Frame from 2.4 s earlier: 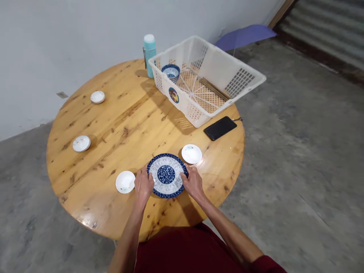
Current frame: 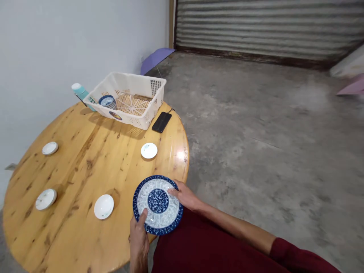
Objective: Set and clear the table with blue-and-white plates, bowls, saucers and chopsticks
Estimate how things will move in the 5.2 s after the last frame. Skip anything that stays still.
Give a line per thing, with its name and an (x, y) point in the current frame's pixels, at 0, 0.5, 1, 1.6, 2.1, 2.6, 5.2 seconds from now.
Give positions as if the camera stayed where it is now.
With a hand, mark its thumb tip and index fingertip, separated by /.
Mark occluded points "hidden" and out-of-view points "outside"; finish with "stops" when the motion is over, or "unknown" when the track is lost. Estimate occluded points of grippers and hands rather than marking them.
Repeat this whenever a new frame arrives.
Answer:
blue-and-white patterned plate: (158, 203) (178, 209) (233, 162) (216, 127) (178, 79) (137, 87) (147, 100)
left hand: (147, 208)/(145, 201) (168, 209)/(166, 202) (223, 157)/(218, 157) (204, 124)/(198, 124) (167, 80)/(169, 86) (134, 94)/(136, 94) (167, 111)/(163, 110)
right hand: (168, 192)/(166, 190) (193, 199)/(190, 198) (242, 154)/(235, 155) (220, 118)/(216, 123) (181, 74)/(181, 78) (139, 84)/(137, 85) (163, 77)/(158, 87)

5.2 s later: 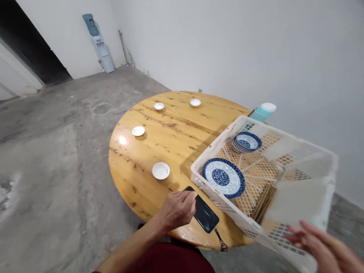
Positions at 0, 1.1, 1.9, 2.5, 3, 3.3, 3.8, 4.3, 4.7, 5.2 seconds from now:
left hand: (192, 202)/(199, 197) (65, 217)/(75, 214) (53, 156)/(60, 160) (71, 128)/(78, 133) (94, 111)/(97, 114) unknown
right hand: (278, 236)/(260, 215) (80, 208)/(85, 209) (67, 155)/(66, 156) (72, 137)/(73, 137) (95, 110)/(96, 110) (105, 104)/(106, 104) (117, 92)/(119, 92) (135, 88)/(136, 88) (143, 88)/(143, 88) (152, 87)/(153, 92)

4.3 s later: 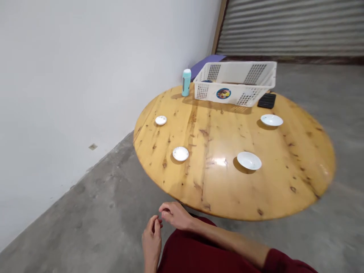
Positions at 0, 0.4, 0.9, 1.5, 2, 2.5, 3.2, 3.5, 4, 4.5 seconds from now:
small white floral saucer: (161, 121) (161, 121) (161, 121) (164, 121) (177, 140) (185, 152) (184, 150) (177, 162) (171, 171) (208, 217)
left hand: (158, 219)/(161, 217) (147, 180)/(150, 184) (149, 130)/(151, 134) (158, 118)/(159, 121) (169, 133)/(168, 135) (178, 142)/(175, 145) (180, 142)/(179, 145) (172, 153)/(171, 155) (166, 162)/(168, 164) (204, 210)/(206, 212)
right hand: (165, 214)/(158, 215) (160, 192)/(155, 194) (163, 164)/(164, 168) (167, 161)/(169, 165) (175, 162)/(175, 164) (180, 168)/(179, 167) (186, 151)/(185, 152) (180, 163)/(178, 163) (175, 173)/(173, 173) (222, 235)/(217, 231)

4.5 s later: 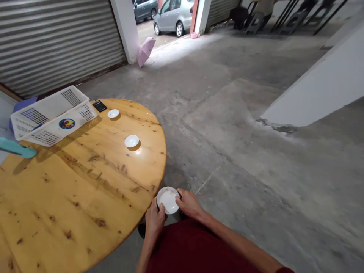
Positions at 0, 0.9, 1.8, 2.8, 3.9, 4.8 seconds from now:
small white floral saucer: (168, 200) (165, 146) (130, 138) (127, 138) (158, 127) (168, 90)
left hand: (160, 205)/(163, 202) (162, 154)/(161, 154) (130, 147)/(130, 150) (128, 148)/(126, 153) (155, 136)/(158, 139) (167, 99)/(169, 101)
right hand: (177, 197)/(175, 200) (171, 146)/(172, 151) (137, 137)/(137, 139) (134, 141)/(133, 141) (164, 132)/(162, 133) (171, 95)/(169, 100)

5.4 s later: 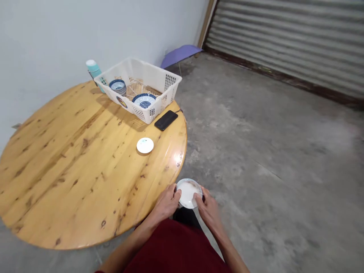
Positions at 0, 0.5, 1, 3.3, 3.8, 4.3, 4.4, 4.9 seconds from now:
small white floral saucer: (188, 193) (155, 146) (142, 144) (169, 147) (186, 141) (187, 121) (190, 110) (186, 82)
left hand: (179, 189)/(181, 193) (150, 152)/(149, 150) (138, 151)/(138, 151) unknown
right hand: (196, 192)/(194, 185) (162, 144)/(158, 141) (147, 141)/(142, 139) (172, 146)/(168, 146) (187, 141)/(182, 141) (188, 120)/(182, 121) (190, 113)/(184, 114) (187, 84)/(182, 89)

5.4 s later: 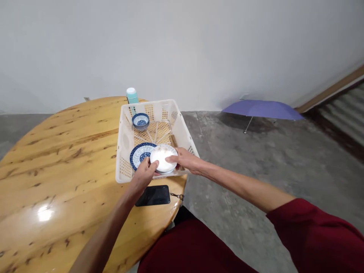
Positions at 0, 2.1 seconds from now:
small white floral saucer: (164, 159) (158, 116)
left hand: (160, 160)/(158, 162) (158, 120)/(158, 122)
right hand: (164, 160)/(164, 159) (168, 114)/(167, 114)

